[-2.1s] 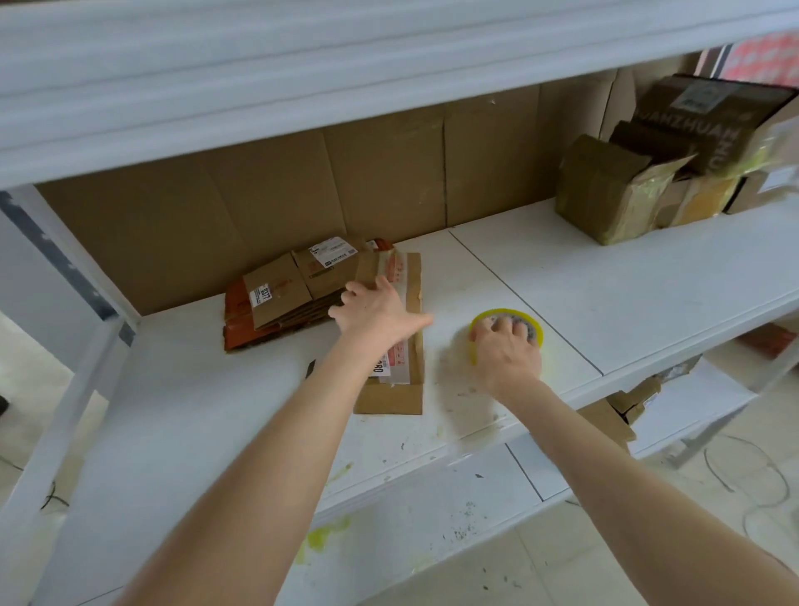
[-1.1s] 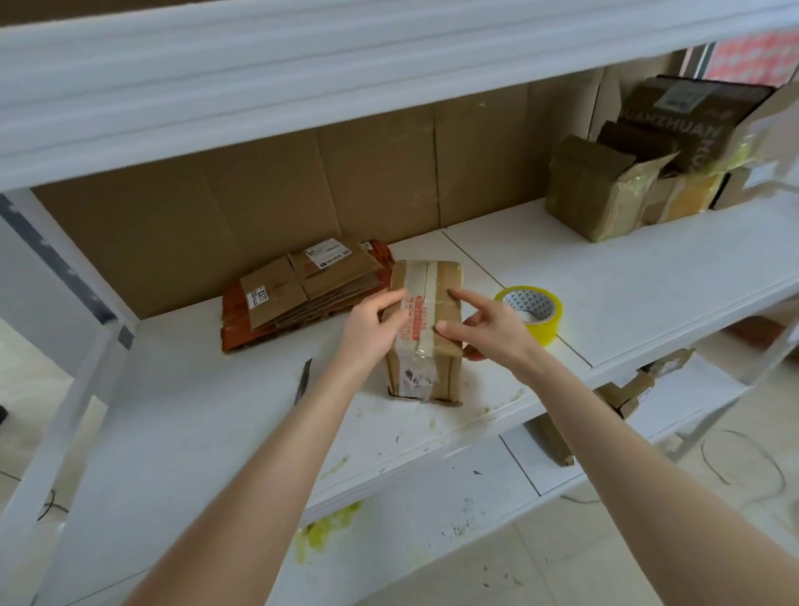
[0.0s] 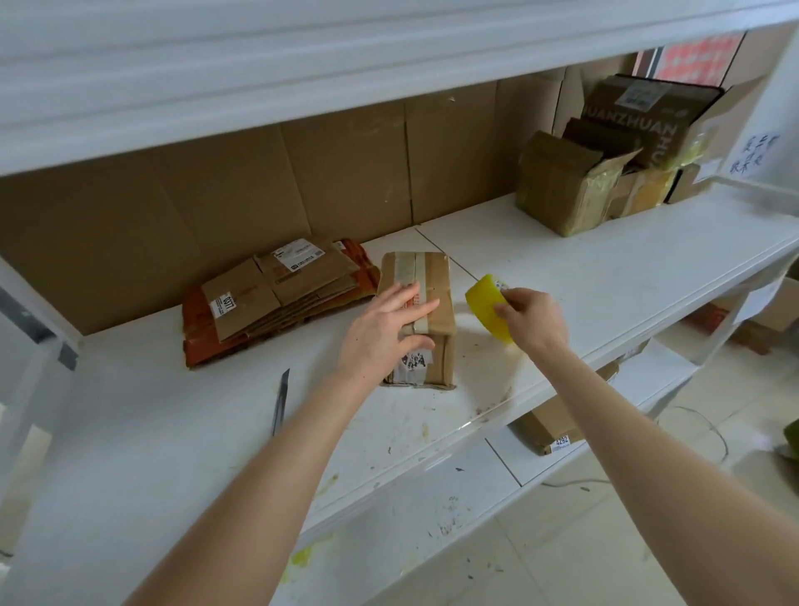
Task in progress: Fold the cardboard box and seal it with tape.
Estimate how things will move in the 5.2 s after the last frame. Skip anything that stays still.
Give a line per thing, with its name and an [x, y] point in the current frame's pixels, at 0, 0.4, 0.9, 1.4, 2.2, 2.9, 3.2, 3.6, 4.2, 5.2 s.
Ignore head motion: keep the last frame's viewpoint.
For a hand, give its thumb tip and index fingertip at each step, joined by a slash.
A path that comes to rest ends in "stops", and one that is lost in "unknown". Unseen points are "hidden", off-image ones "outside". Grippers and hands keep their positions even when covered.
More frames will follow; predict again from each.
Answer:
yellow tape roll: [493, 307] [498, 299] [494, 283] [482, 305] [523, 360] [511, 338] [504, 336] [487, 325] [464, 332] [494, 345]
left hand: [436, 340]/[437, 293] [434, 333]/[437, 293] [491, 271]/[485, 270] [428, 257]/[430, 273] [387, 305]/[395, 314] [327, 312]/[335, 320] [331, 320]/[338, 326] [348, 319]/[355, 322] [354, 331]/[352, 330] [403, 343]/[423, 317]
right hand: [501, 301]/[498, 290] [502, 275]/[504, 279] [484, 219]/[481, 244] [441, 285]/[465, 292] [520, 343]/[498, 341] [493, 318]/[501, 305] [489, 321]/[498, 303] [480, 312]/[487, 298] [453, 316]/[463, 305] [484, 337]/[488, 322]

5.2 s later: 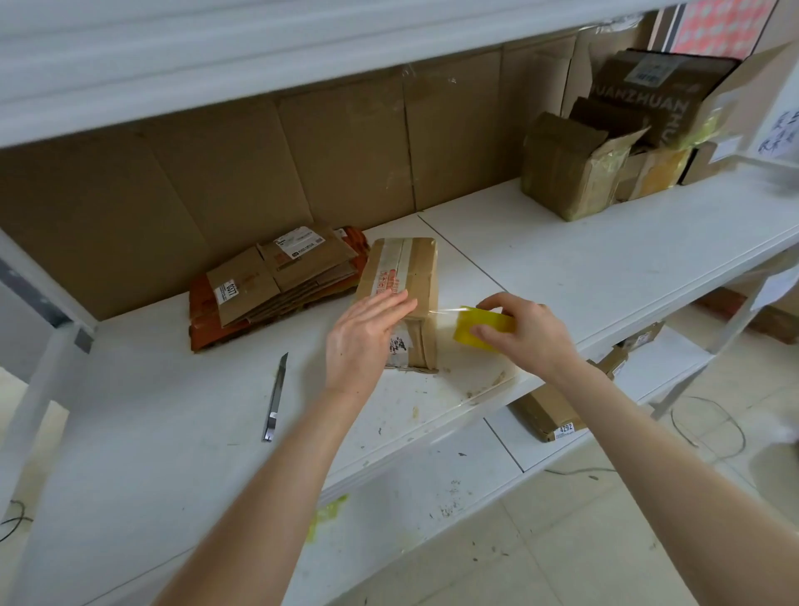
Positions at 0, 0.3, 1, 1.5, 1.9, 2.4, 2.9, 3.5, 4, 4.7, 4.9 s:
yellow tape roll: [482, 329] [486, 327] [477, 325] [476, 325] [474, 326] [478, 330] [497, 319] [299, 367] [307, 362] [261, 376] [280, 387]
metal utility knife: [275, 397] [275, 397] [276, 377] [374, 325] [445, 315] [449, 316] [431, 335] [214, 399] [201, 410] stops
left hand: [393, 327]/[412, 300] [385, 322]/[407, 296] [285, 383]/[269, 377] [367, 333]/[369, 327] [421, 340]/[432, 310] [431, 338]/[437, 314] [414, 348]/[421, 332] [200, 414]/[204, 402] [272, 344]/[263, 338] [214, 361]/[217, 375] [169, 346]/[186, 342]
right hand: [474, 321]/[479, 306] [472, 314]/[472, 297] [465, 312]/[461, 299] [470, 300]/[463, 302] [466, 299]/[462, 304] [471, 302]/[465, 313] [489, 270]/[488, 273] [280, 327]/[272, 331] [285, 335]/[283, 327] [241, 389]/[242, 352] [261, 422]/[247, 393]

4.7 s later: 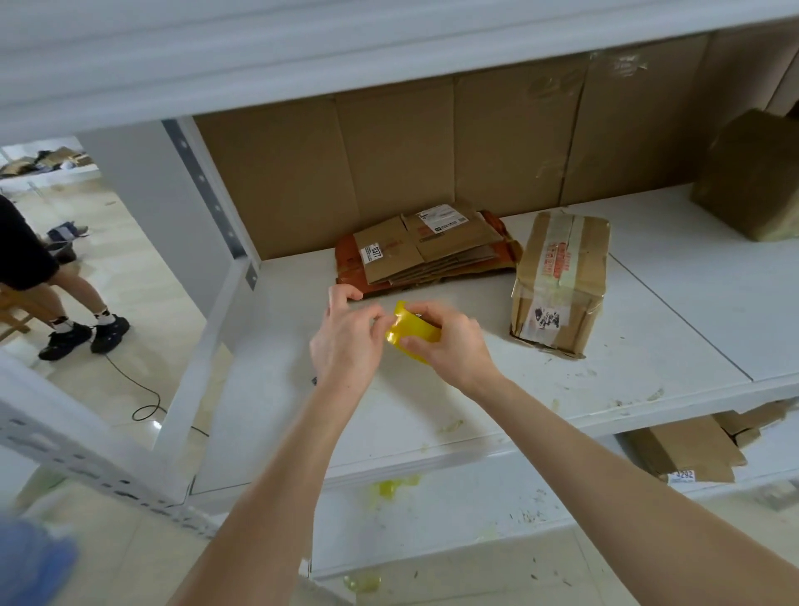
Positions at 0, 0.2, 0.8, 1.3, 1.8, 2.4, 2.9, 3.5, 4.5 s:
small cardboard box with white and red tape: [561, 282] [561, 282] [565, 277] [581, 284] [589, 284] [578, 286] [578, 287] [583, 281] [585, 274]
yellow tape roll: [415, 334] [424, 349] [423, 357] stops
left hand: [382, 310]/[381, 323] [354, 288]/[363, 288] [565, 265]/[517, 242] [529, 273]/[529, 256] [540, 306]/[570, 277] [583, 304]/[537, 259] [541, 295]/[546, 286] [555, 274]/[549, 267] [597, 255]/[578, 251]
right hand: [401, 340]/[404, 308] [407, 375]/[396, 346] [588, 272]/[614, 263] [627, 279]/[620, 271] [637, 318]/[627, 282] [583, 313]/[614, 293] [623, 301]/[617, 280] [631, 278]/[613, 309] [626, 280]/[625, 262]

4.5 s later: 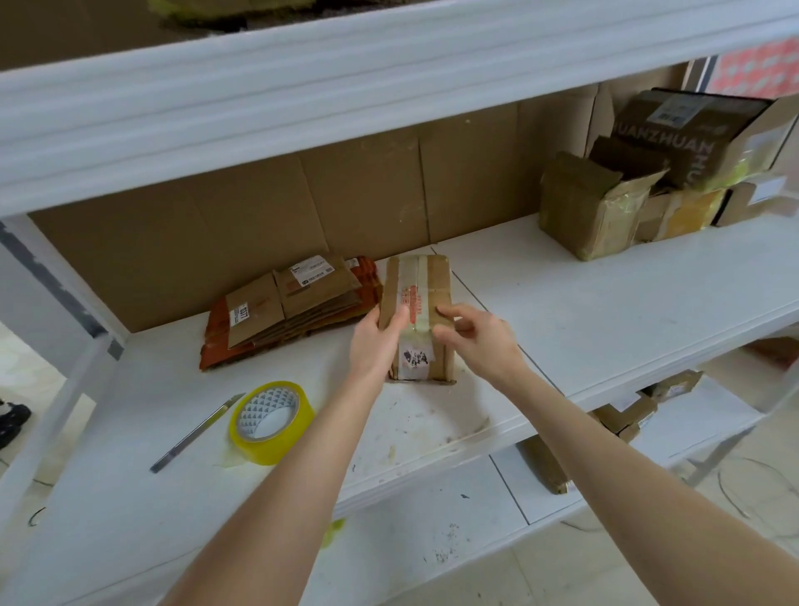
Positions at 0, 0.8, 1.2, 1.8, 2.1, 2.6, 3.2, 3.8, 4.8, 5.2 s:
small cardboard box with white and red tape: [417, 317] [501, 264] [533, 241] [647, 213] [711, 251] [683, 244] [744, 220] stops
left hand: [406, 303]/[400, 298] [479, 290]/[475, 271] [547, 245]/[534, 236] [748, 224]/[697, 203] outside/[771, 223] [734, 243]/[682, 239] [725, 254]/[703, 234] [556, 321]/[538, 294] [309, 338]/[305, 320] [234, 389]/[228, 367]
right hand: [434, 323]/[439, 304] [552, 223]/[536, 239] [604, 238]/[588, 225] [752, 220]/[735, 209] outside outside [777, 245]/[767, 237] [581, 314]/[571, 293] [342, 333]/[339, 321] [238, 399]/[265, 373]

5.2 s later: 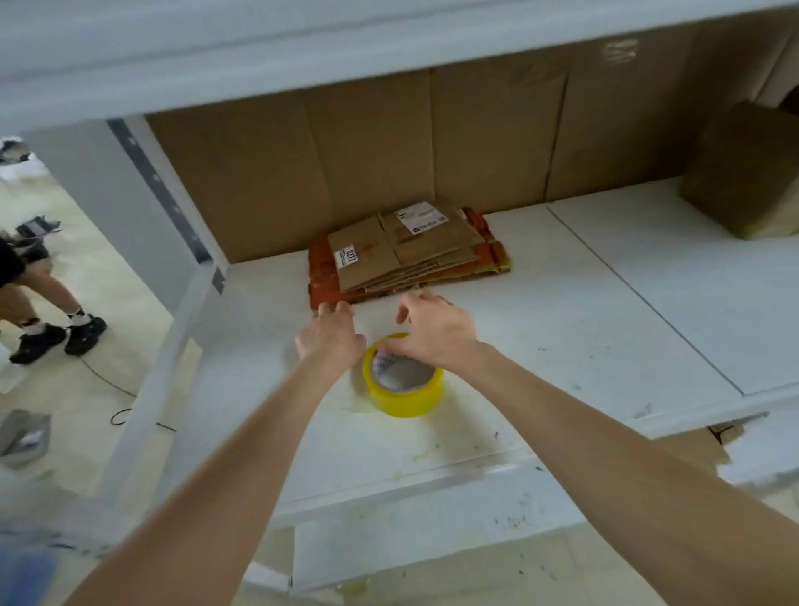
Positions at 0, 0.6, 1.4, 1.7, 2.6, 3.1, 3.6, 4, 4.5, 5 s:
yellow tape roll: [403, 375] [485, 334] [633, 299] stops
metal utility knife: [352, 365] [369, 351] [342, 365] stops
cardboard box with red lettering: [399, 242] [399, 242] [399, 242] [401, 239] [426, 242] [466, 284] [474, 312] [502, 331] [497, 334] [501, 340]
left hand: [354, 334]/[345, 310] [349, 360]/[360, 344] [395, 292]/[386, 260] [399, 275]/[384, 244] [354, 249]/[345, 241] [345, 274]/[372, 283] [435, 302]/[408, 263] [473, 319]/[441, 253] [469, 313]/[453, 302] [481, 312]/[469, 280]
right hand: [374, 345]/[399, 322] [464, 346]/[458, 330] [529, 311]/[530, 291] [478, 265]/[483, 250] [510, 301]/[510, 279] [630, 246]/[570, 266] [558, 295]/[578, 256] [529, 343]/[549, 259] [541, 334]/[553, 280] [537, 321]/[543, 279]

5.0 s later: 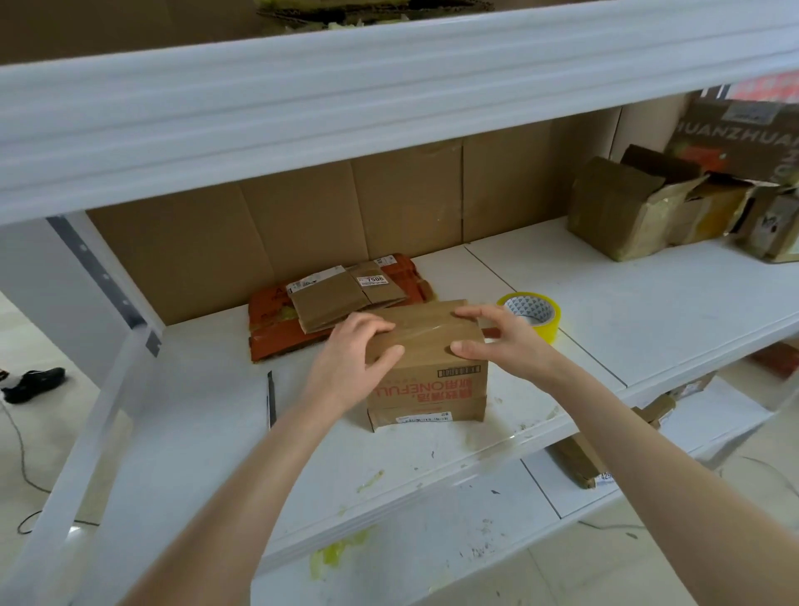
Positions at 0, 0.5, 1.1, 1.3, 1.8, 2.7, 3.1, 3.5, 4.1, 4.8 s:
yellow tape roll: [529, 317] [529, 317] [529, 317] [529, 317] [523, 319] [421, 289] [418, 292] [416, 296] [398, 303] [430, 292]
cardboard box with red lettering: [424, 365] [428, 363] [423, 365] [420, 365] [414, 361] [408, 369] [408, 369] [408, 369] [409, 370] [417, 368]
left hand: [402, 342]/[391, 315] [421, 355]/[391, 311] [441, 356]/[423, 305] [432, 358]/[418, 303] [424, 362]/[395, 310] [369, 286]/[369, 312] [337, 305]/[338, 319] [327, 327]/[327, 341] [335, 346]/[343, 351] [408, 373]/[373, 312]
right hand: [450, 344]/[453, 308] [438, 361]/[445, 309] [433, 354]/[437, 313] [429, 350]/[429, 316] [539, 330]/[518, 313] [387, 277]/[399, 262] [418, 288]/[411, 250] [386, 290]/[389, 250] [381, 287]/[354, 256] [441, 282]/[426, 245]

